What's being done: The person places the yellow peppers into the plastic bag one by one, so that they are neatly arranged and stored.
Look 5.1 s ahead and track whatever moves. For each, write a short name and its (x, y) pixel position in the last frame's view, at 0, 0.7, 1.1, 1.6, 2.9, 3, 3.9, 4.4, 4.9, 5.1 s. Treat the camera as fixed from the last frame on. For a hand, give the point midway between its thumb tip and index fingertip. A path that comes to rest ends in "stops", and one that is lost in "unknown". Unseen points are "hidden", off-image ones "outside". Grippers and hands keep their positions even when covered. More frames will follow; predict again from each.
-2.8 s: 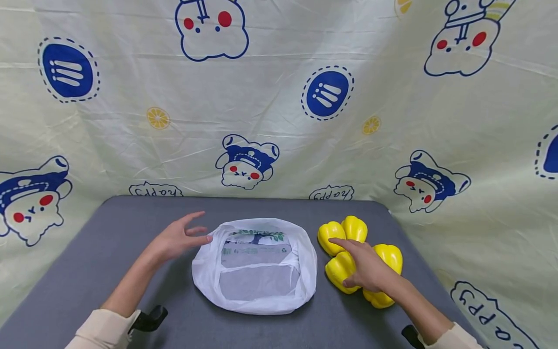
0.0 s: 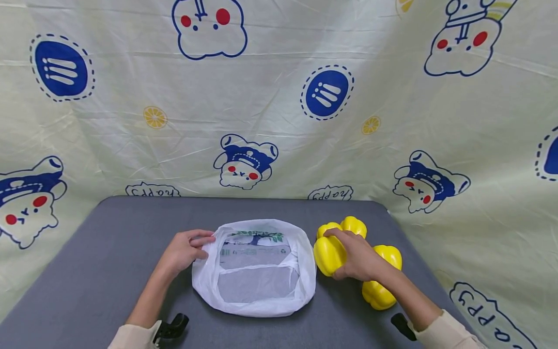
yellow bell pepper: (330, 255) (319, 237) (304, 233) (283, 233) (245, 244) (243, 244) (237, 247) stops
right hand: (337, 254) (324, 236) (310, 232) (290, 231) (253, 242) (250, 242) (245, 244) stops

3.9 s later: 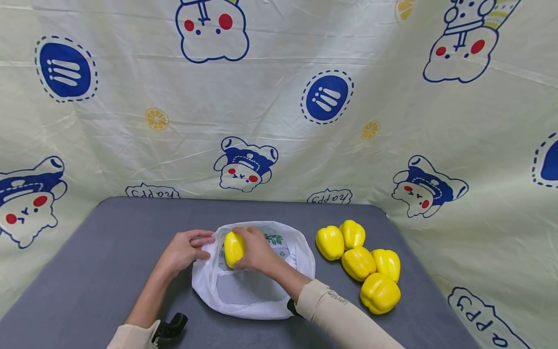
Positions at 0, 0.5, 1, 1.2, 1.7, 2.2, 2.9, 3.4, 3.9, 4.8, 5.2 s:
right hand: (244, 247) (241, 247) (241, 247) (241, 246) (248, 237) (270, 229) (296, 225) (313, 226) (333, 236) (363, 257) (372, 267)

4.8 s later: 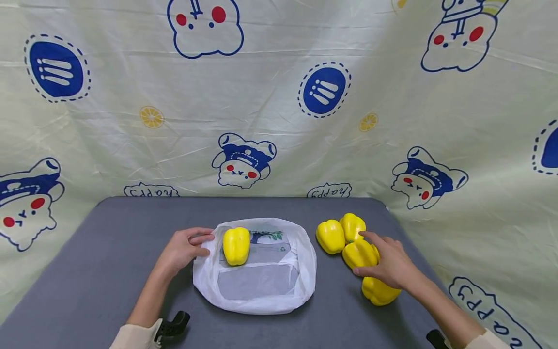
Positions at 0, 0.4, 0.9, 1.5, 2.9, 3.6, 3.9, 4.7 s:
yellow bell pepper: (380, 289) (380, 289) (380, 286) (380, 286) (378, 287) (368, 287) (359, 278) (324, 243)
right hand: (364, 250) (373, 259) (379, 269) (382, 275) (380, 279) (369, 277) (362, 270) (330, 238)

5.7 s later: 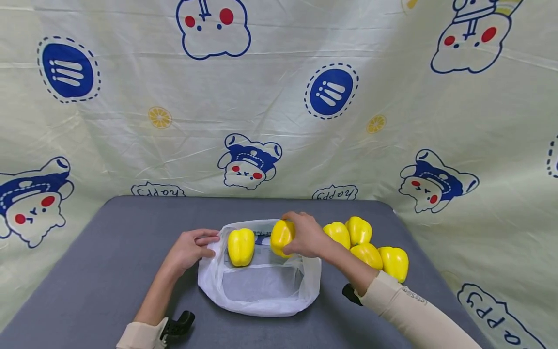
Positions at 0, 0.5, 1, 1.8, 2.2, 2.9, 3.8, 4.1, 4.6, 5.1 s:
yellow bell pepper: (284, 238) (272, 242) (267, 244) stops
right hand: (292, 234) (280, 239) (276, 241) (273, 240) (273, 240) (271, 241) (270, 242) (271, 242) (271, 242) (276, 237)

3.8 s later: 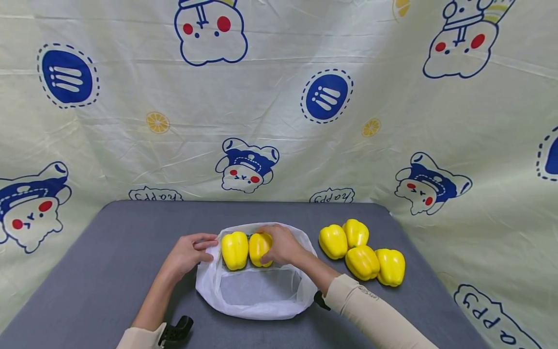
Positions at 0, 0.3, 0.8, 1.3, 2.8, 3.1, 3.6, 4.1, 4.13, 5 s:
right hand: (268, 245) (269, 245) (269, 245) (274, 240) (335, 235) (348, 239) (363, 249) (365, 256) (364, 256) (366, 261)

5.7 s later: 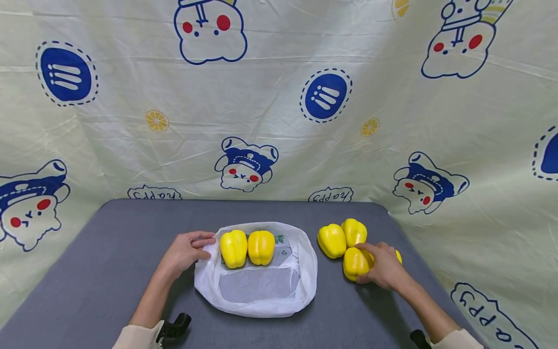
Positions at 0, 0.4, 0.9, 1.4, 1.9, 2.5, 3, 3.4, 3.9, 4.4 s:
yellow bell pepper: (357, 264) (356, 264) (355, 264) (352, 254) (345, 244) (319, 235) (303, 237) (297, 238) (293, 241) (289, 244)
right hand: (364, 262) (363, 261) (362, 260) (358, 251) (349, 241) (327, 231) (311, 233) (304, 235) (301, 239) (297, 241)

